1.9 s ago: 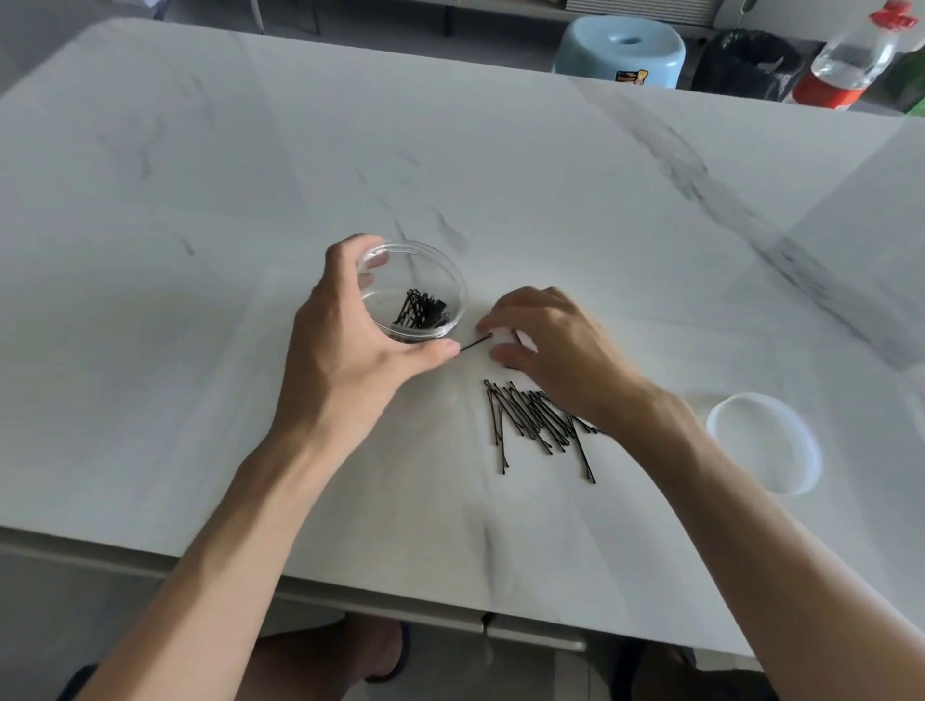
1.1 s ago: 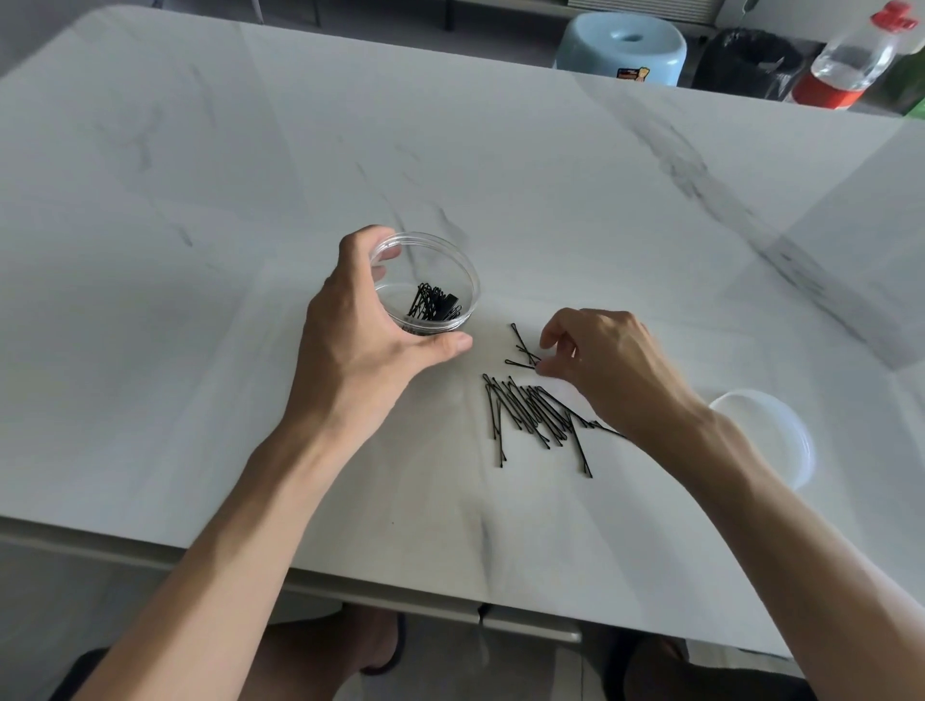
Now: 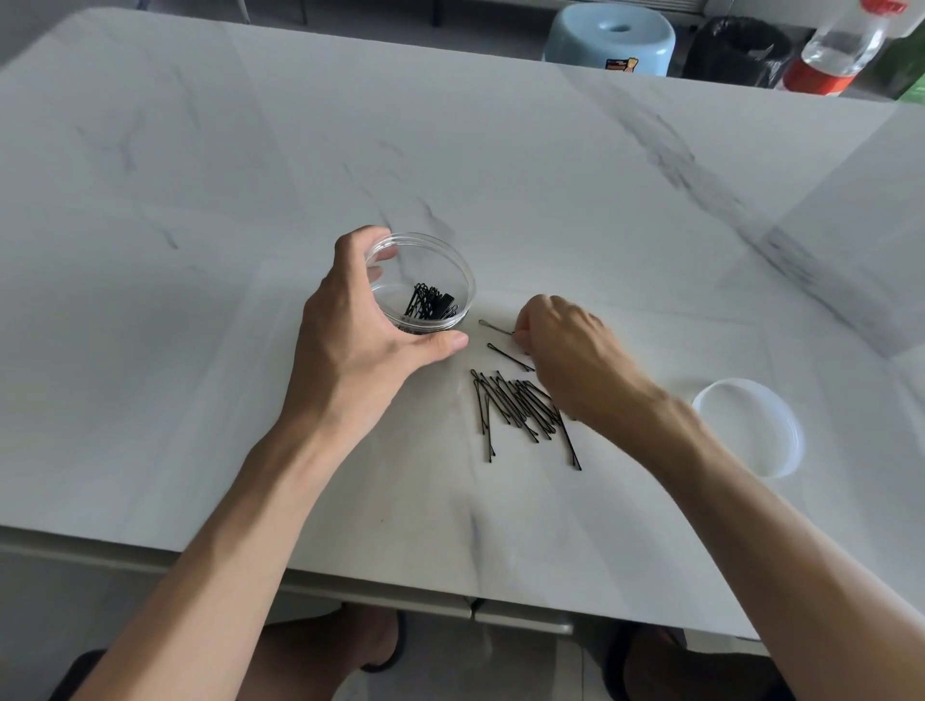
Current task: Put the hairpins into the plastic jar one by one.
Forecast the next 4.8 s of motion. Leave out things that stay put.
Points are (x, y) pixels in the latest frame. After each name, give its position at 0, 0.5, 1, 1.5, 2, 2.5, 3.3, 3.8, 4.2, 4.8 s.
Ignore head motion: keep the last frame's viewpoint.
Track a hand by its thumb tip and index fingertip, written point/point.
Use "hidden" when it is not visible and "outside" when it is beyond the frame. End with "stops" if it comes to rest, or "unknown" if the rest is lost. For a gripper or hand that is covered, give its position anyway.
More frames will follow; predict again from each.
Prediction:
clear plastic jar: (419, 283) (466, 312) (449, 295) (430, 291) (434, 290) (446, 293) (495, 309) (501, 308) (489, 305) (486, 304)
black hairpin: (499, 328) (455, 316) hidden hidden hidden hidden hidden hidden hidden hidden
black hairpin: (509, 357) (509, 357) (509, 357) (499, 349) (534, 379) (542, 340) hidden hidden hidden hidden
small bunch of black hairpins: hidden hidden hidden hidden hidden hidden (603, 394) (581, 405) (565, 356) (577, 383)
left hand: (467, 340)/(395, 239) (504, 377)/(448, 261) (493, 356)/(426, 247) (475, 348)/(407, 244) (479, 351)/(409, 244) (493, 353)/(426, 246) (531, 379)/(475, 261) (536, 378)/(480, 260) (526, 374)/(469, 258) (524, 373)/(464, 257)
right hand: (532, 328)/(529, 330) (493, 301)/(492, 304) (541, 354)/(548, 347) (510, 347)/(519, 349) (551, 375)/(546, 374) (557, 344)/(558, 345) (579, 427)/(612, 406) (629, 406)/(617, 408) (622, 374)/(596, 361) (613, 374)/(602, 376)

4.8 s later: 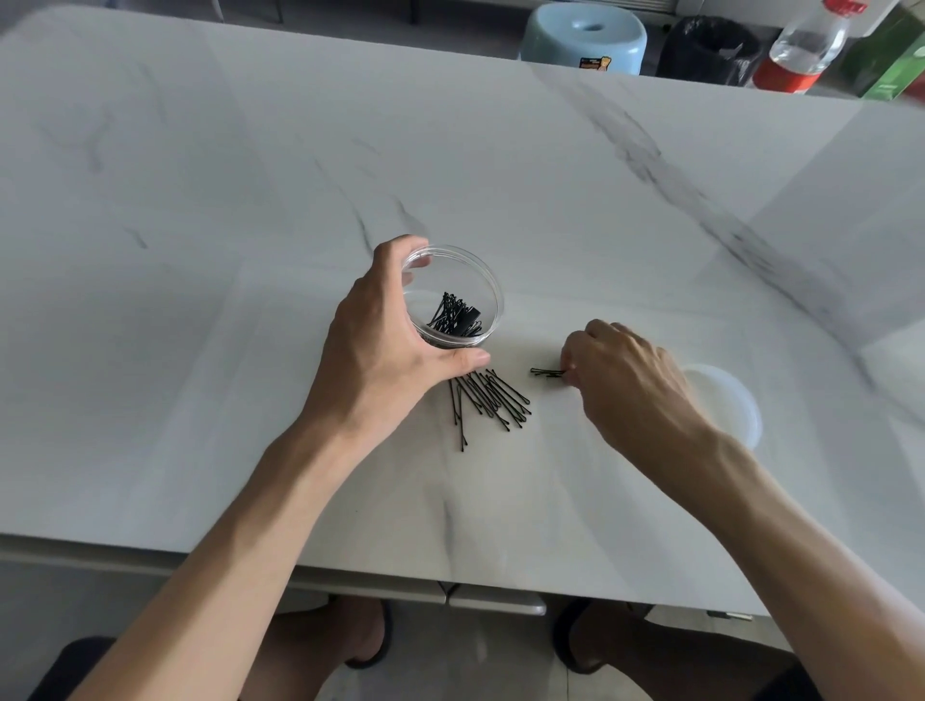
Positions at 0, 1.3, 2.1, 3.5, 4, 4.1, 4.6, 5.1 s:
clear plastic jar: (452, 296) (425, 291) (443, 307) (430, 301) (400, 285) (399, 285) (407, 287) (409, 288)
small bunch of black hairpins: hidden (504, 379) (444, 317) hidden hidden hidden hidden hidden
black hairpin: hidden hidden hidden (488, 377) (474, 368) (463, 376) (464, 373) (473, 378)
left hand: (491, 362)/(430, 250) (465, 356)/(403, 245) (482, 373)/(429, 259) (472, 366)/(415, 252) (447, 344)/(377, 241) (443, 344)/(374, 241) (449, 348)/(381, 243) (453, 347)/(385, 243)
right hand: (582, 363)/(571, 365) (545, 376)/(533, 384) (459, 303)/(451, 292) (472, 302)/(464, 299) (460, 383)/(496, 383) (463, 391)/(487, 388) (516, 387)/(505, 396) (514, 384)/(516, 395)

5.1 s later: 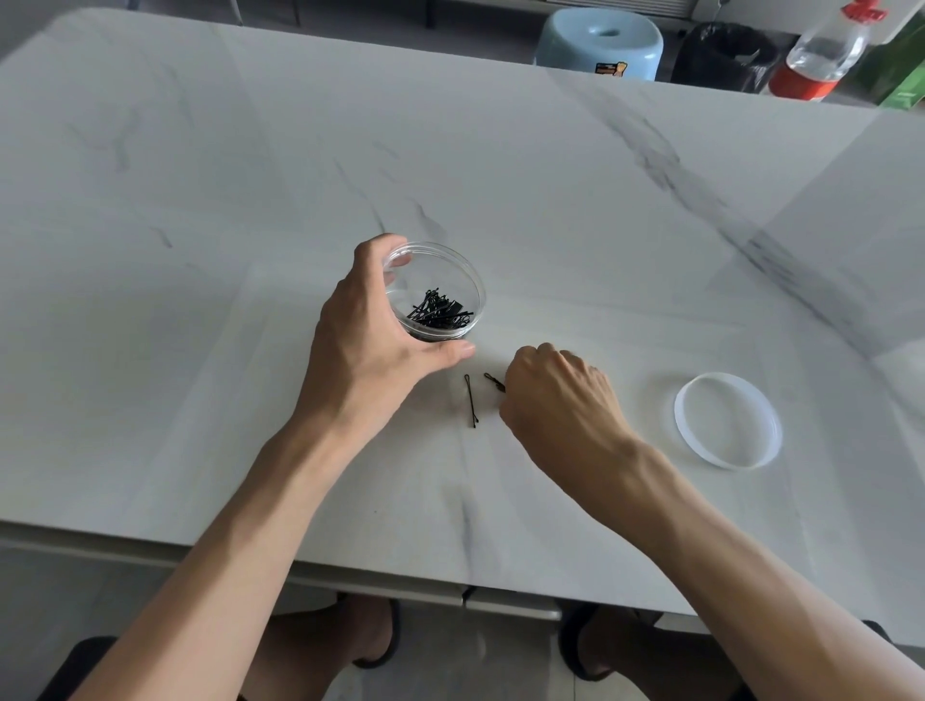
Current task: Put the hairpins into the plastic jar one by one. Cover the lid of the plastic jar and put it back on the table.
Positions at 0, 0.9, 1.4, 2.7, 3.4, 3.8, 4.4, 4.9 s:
clear plastic jar: (434, 292) (441, 297) (422, 289) (546, 322) (632, 356) (629, 359) (629, 397) (629, 400)
translucent white jar lid: (728, 421) (728, 421) (728, 421) (728, 421) (744, 373) (741, 359) (691, 389) (692, 395)
black hairpin: hidden (526, 400) (467, 374) hidden hidden hidden hidden hidden
left hand: (476, 351)/(410, 247) (478, 359)/(415, 250) (464, 348)/(398, 245) (583, 396)/(537, 271) (664, 430)/(617, 317) (650, 435)/(637, 308) (652, 479)/(657, 336) (653, 473)/(649, 351)
right hand: (534, 389)/(537, 401) (529, 350)/(533, 353) (486, 383)/(486, 390) (641, 395)/(660, 336) (703, 425)/(712, 299) (694, 425)/(728, 279) (660, 453)/(645, 327) (673, 461)/(648, 342)

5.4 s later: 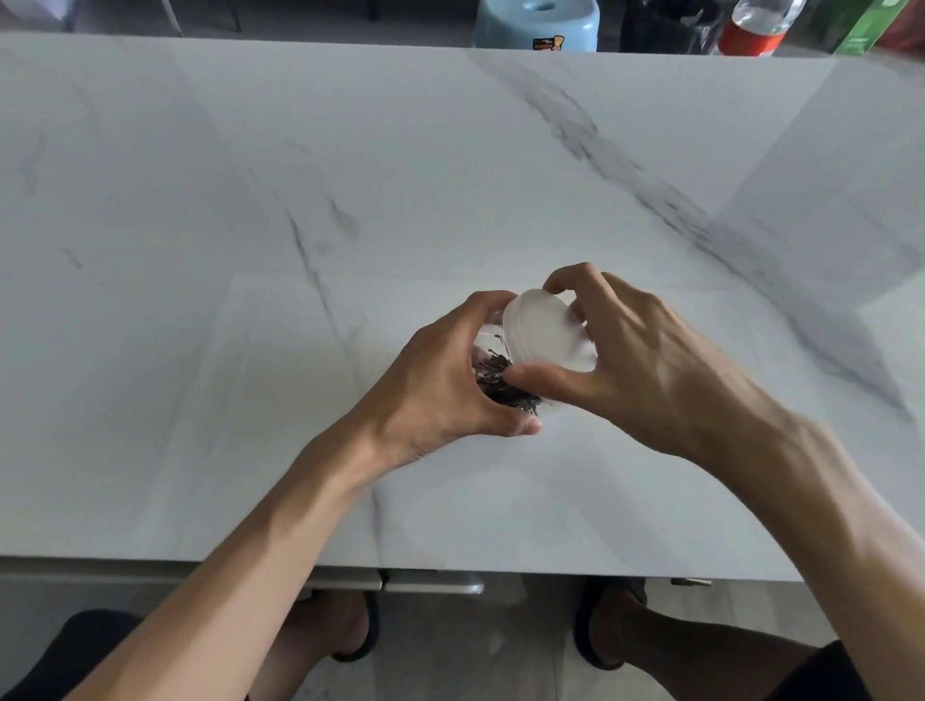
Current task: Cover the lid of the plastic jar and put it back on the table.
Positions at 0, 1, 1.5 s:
clear plastic jar: (515, 360) (511, 355) (505, 342)
translucent white jar lid: (551, 341) (542, 341) (538, 327)
left hand: (539, 429)/(534, 311) (538, 422)/(523, 303) (534, 406)/(515, 293)
right hand: (508, 376)/(543, 296) (522, 341)/(514, 297) (504, 377)/(514, 269)

